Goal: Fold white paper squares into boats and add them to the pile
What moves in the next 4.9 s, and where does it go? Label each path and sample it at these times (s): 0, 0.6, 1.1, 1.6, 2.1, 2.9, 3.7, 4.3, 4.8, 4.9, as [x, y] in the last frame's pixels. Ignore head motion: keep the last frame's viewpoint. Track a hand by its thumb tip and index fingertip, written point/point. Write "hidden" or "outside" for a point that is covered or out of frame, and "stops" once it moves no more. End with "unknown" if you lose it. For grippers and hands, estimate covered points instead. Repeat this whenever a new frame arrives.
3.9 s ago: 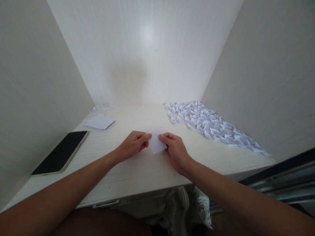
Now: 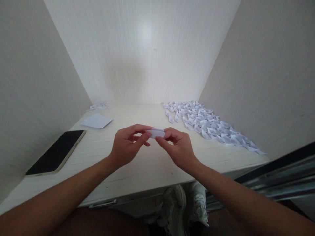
white paper square: [156, 134] [155, 133] [155, 134] [155, 135] [155, 136] [155, 138] [156, 143] [157, 144] [157, 141] [157, 140]
left hand: [151, 135]/[153, 129] [152, 133]/[153, 129] [152, 133]/[154, 130] [153, 133]/[154, 131] [154, 134]/[153, 130] [156, 135]/[153, 131] [155, 140]/[155, 136] [157, 140]/[158, 135] [158, 140]/[157, 144] [158, 139]/[157, 141]
right hand: [156, 138]/[162, 144] [156, 133]/[156, 135] [156, 133]/[158, 135] [156, 131]/[160, 130] [158, 132]/[156, 131] [159, 133]/[156, 133] [158, 137]/[157, 141] [159, 141]/[160, 146] stops

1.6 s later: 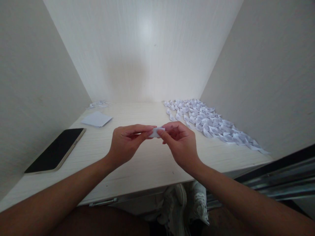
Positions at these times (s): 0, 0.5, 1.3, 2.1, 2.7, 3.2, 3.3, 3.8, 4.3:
white paper square: [156, 133] [156, 135] [156, 136] [157, 141] [158, 143] [158, 139] [158, 139] [157, 137] [156, 135]
left hand: [154, 131]/[155, 129] [155, 132]/[154, 128] [156, 134]/[153, 129] [156, 138]/[156, 135] [158, 139]/[158, 133] [159, 139]/[158, 142] [159, 138]/[158, 140] stops
right hand: [157, 130]/[161, 128] [159, 131]/[156, 130] [160, 132]/[157, 131] [159, 136]/[158, 140] [160, 139]/[160, 145] [162, 137]/[162, 143] [162, 136]/[162, 142] [161, 134]/[161, 142] [160, 133]/[155, 133]

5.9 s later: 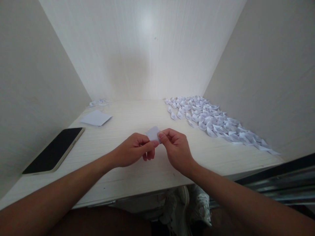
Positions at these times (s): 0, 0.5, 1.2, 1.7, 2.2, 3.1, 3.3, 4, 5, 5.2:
white paper square: [153, 135] [154, 143] [156, 142] [155, 140] [157, 141] [153, 151] [153, 154] stops
left hand: [161, 144]/[153, 158] [155, 140]/[143, 163] [155, 137]/[154, 136] [154, 135]/[154, 130] [155, 137]/[158, 131] [153, 147]/[151, 143] [153, 148]/[151, 148] [149, 148]/[146, 147] [147, 154]/[150, 155] [147, 152]/[152, 155]
right hand: [158, 133]/[159, 141] [155, 137]/[158, 146] [157, 137]/[159, 145] [155, 139]/[159, 144] [163, 133]/[158, 140] [160, 148]/[159, 147] [158, 155]/[156, 152] [157, 158]/[155, 153] stops

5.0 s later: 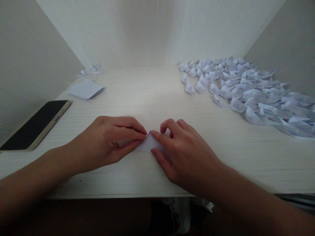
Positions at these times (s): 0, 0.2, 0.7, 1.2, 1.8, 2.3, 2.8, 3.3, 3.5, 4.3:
left hand: [141, 141]/[147, 143] [140, 139]/[149, 143] [141, 142]/[153, 145] [142, 144]/[152, 147] [143, 144]/[153, 147] [144, 142]/[152, 146] [150, 157]/[153, 147] [159, 191]/[148, 140] [160, 193]/[149, 140] [167, 195]/[151, 145]
right hand: [155, 148]/[152, 139] [155, 147]/[152, 138] [155, 148]/[149, 137] [155, 148]/[149, 138] [155, 147]/[149, 138] [154, 147]/[150, 138] [154, 147]/[151, 137] [154, 146]/[150, 132] [153, 146]/[149, 133] [152, 137]/[153, 127]

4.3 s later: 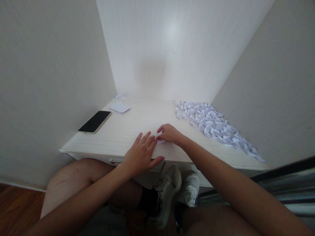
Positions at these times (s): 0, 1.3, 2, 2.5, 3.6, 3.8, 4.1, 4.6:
left hand: [164, 158]/[158, 140] [159, 154]/[159, 140] [156, 145]/[159, 140] [155, 145]/[160, 140] [157, 149]/[160, 140] [158, 147]/[161, 141] [160, 147]/[162, 140] [160, 144]/[160, 141]
right hand: [158, 137]/[158, 133] [164, 137]/[161, 136] [163, 141]/[159, 141] [162, 142]/[159, 142] [167, 149]/[161, 141] [167, 152]/[162, 142] [162, 155]/[162, 143] [161, 155]/[163, 142]

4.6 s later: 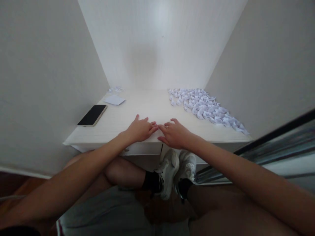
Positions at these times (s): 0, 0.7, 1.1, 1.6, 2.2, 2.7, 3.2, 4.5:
white paper square: [158, 129] [157, 129] [160, 128] [165, 112] stops
left hand: [157, 129]/[157, 127] [156, 129]/[155, 124] [159, 127]/[157, 124] [166, 114]/[162, 112] [163, 114]/[159, 109] [164, 112]/[162, 108] [165, 111]/[162, 108] [163, 116]/[164, 110]
right hand: [158, 139]/[159, 128] [156, 142]/[161, 124] [161, 133]/[164, 118] [166, 115]/[166, 113] [162, 114]/[160, 110] [164, 113]/[164, 108] [165, 112]/[165, 107] [165, 113]/[164, 112]

